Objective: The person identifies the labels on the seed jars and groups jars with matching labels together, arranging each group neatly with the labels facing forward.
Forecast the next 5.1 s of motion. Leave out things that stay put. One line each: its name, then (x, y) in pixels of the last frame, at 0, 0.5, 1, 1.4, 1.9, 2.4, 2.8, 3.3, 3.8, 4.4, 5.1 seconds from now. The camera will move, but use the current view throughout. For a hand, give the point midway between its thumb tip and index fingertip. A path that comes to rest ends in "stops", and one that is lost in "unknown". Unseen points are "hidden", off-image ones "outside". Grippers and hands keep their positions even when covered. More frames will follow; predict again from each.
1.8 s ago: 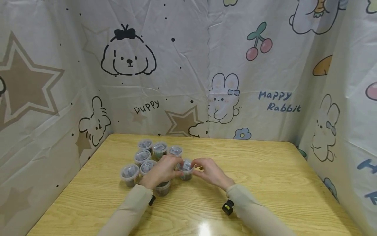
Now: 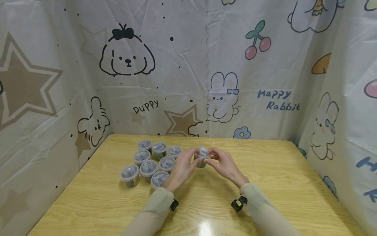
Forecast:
clear seed jar with green label: (201, 157) (205, 155) (208, 152) stops
left hand: (201, 156) (204, 153) (205, 151) (206, 151) (205, 149) (206, 149) stops
right hand: (205, 157) (209, 154) (211, 151) (211, 151) stops

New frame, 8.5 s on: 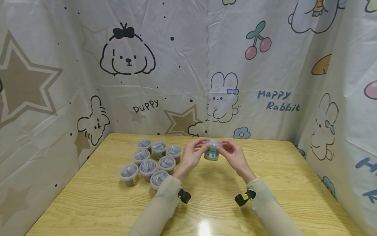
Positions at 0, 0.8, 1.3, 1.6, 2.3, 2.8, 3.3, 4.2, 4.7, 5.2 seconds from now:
clear seed jar with green label: (212, 150) (212, 150) (220, 151) (226, 152) (237, 152) stops
left hand: (208, 141) (209, 143) (216, 147) (223, 148) (230, 149) (231, 152) (232, 152) (218, 145) (209, 146) (202, 153)
right hand: (216, 145) (216, 143) (222, 148) (228, 150) (239, 152) (241, 153) (241, 153) (231, 144) (218, 148) (208, 153)

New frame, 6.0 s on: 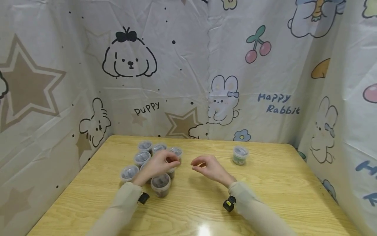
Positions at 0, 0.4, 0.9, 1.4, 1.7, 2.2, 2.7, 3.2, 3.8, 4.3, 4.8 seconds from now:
clear seed jar with purple label: (161, 185) (161, 185) (161, 184) (162, 184) (164, 184) (172, 179) (185, 168) (190, 162) (195, 158) (198, 152) (200, 152)
left hand: (180, 162) (168, 171) (161, 183) (158, 188) (159, 185) (167, 177) (179, 166) (187, 161) (193, 156) (195, 151) (196, 150)
right hand: (191, 165) (183, 172) (170, 179) (168, 183) (169, 183) (178, 176) (189, 165) (195, 161) (199, 156) (202, 151) (204, 150)

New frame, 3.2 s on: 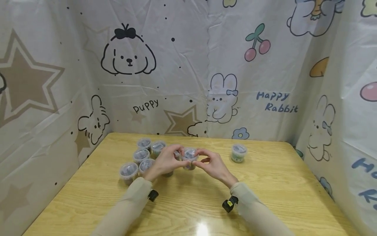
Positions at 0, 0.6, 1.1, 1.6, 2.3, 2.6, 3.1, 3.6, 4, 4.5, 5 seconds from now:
clear seed jar with purple label: (189, 159) (194, 156) (197, 150) (199, 150) stops
left hand: (186, 158) (192, 154) (194, 149) (195, 148) (197, 147) (197, 146) (196, 145) stops
right hand: (194, 159) (198, 154) (201, 149) (203, 148) stops

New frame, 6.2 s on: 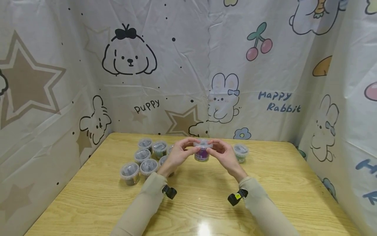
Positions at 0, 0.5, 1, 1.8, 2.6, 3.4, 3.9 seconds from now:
clear seed jar with purple label: (202, 150) (201, 149) (202, 149) (210, 154) (226, 160) (241, 166) (245, 168)
left hand: (199, 144) (199, 144) (201, 145) (207, 150) (221, 159) (235, 162) (236, 165)
right hand: (207, 146) (206, 144) (206, 146) (215, 151) (230, 158) (246, 164) (250, 167)

